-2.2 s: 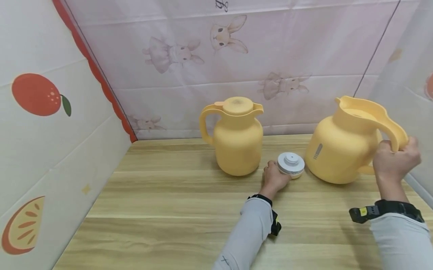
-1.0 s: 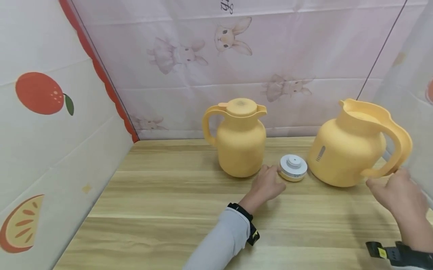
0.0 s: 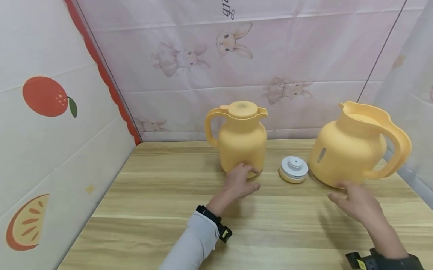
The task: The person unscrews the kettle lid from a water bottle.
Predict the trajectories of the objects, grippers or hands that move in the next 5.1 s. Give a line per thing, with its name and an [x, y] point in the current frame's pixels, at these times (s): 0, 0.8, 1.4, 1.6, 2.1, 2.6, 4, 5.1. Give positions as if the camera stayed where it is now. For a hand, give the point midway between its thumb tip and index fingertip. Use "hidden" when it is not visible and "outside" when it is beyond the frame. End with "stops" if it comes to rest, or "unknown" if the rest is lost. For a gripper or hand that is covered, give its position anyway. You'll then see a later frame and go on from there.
yellow thermos kettle: [242, 146] [242, 146] [242, 146] [242, 146] [242, 146] [242, 146] [241, 147] [245, 157]
yellow and white kettle lid: [242, 110] [242, 110] [242, 110] [242, 110] [242, 110] [242, 110] [241, 110] [246, 119]
left hand: [256, 179] [229, 173] [218, 168] [217, 163] [210, 150] [209, 139] [208, 140] [211, 150]
right hand: [326, 190] [294, 192] [279, 191] [276, 190] [269, 185] [268, 178] [265, 174] [266, 186]

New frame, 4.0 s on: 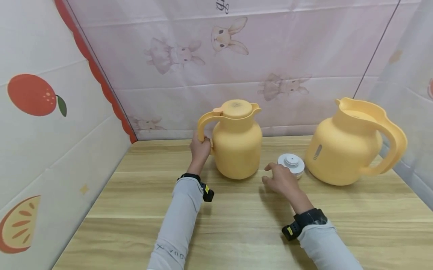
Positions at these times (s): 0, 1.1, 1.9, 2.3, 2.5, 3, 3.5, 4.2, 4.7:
yellow thermos kettle: [237, 146] [241, 155] [246, 168] [249, 176] [250, 179] [252, 183] stops
yellow and white kettle lid: [236, 108] [241, 117] [247, 129] [250, 135] [252, 139] [254, 143] stops
left hand: [204, 138] [207, 148] [209, 157] [210, 164] [211, 167] [211, 169] [212, 172] stops
right hand: [261, 172] [262, 184] [269, 194] [276, 200] [278, 202] [280, 199] [283, 178] [284, 150] [274, 146]

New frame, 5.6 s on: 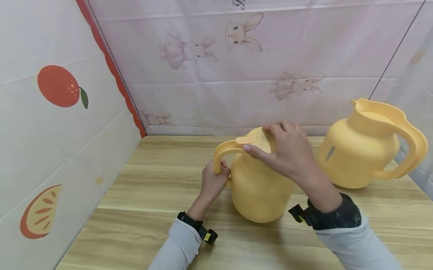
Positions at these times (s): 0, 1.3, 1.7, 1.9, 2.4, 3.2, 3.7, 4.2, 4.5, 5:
right hand: [252, 141] [244, 142] [243, 146] [244, 147] [246, 147] [250, 151] [250, 152] [253, 153] [251, 159] [255, 159]

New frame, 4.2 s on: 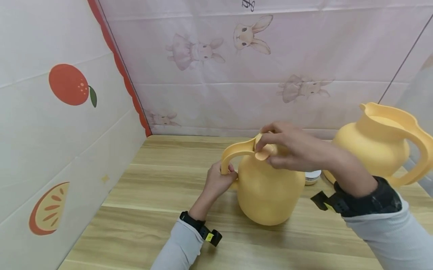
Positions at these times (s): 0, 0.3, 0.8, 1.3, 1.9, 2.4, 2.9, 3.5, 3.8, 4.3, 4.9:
right hand: [260, 158] [258, 163] [261, 163] [274, 166] [298, 155] [293, 138] [279, 130] [265, 127] [254, 133] [251, 141] [258, 158]

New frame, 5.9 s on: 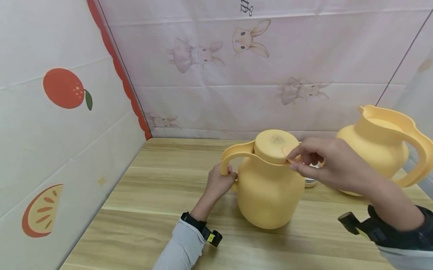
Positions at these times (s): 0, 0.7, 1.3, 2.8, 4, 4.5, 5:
yellow and white kettle lid: [276, 146] [277, 146] [278, 146] [278, 149] [277, 151] [280, 144] [296, 140]
right hand: [286, 165] [302, 146] [302, 147] [273, 151] [258, 157] [260, 145] [276, 140]

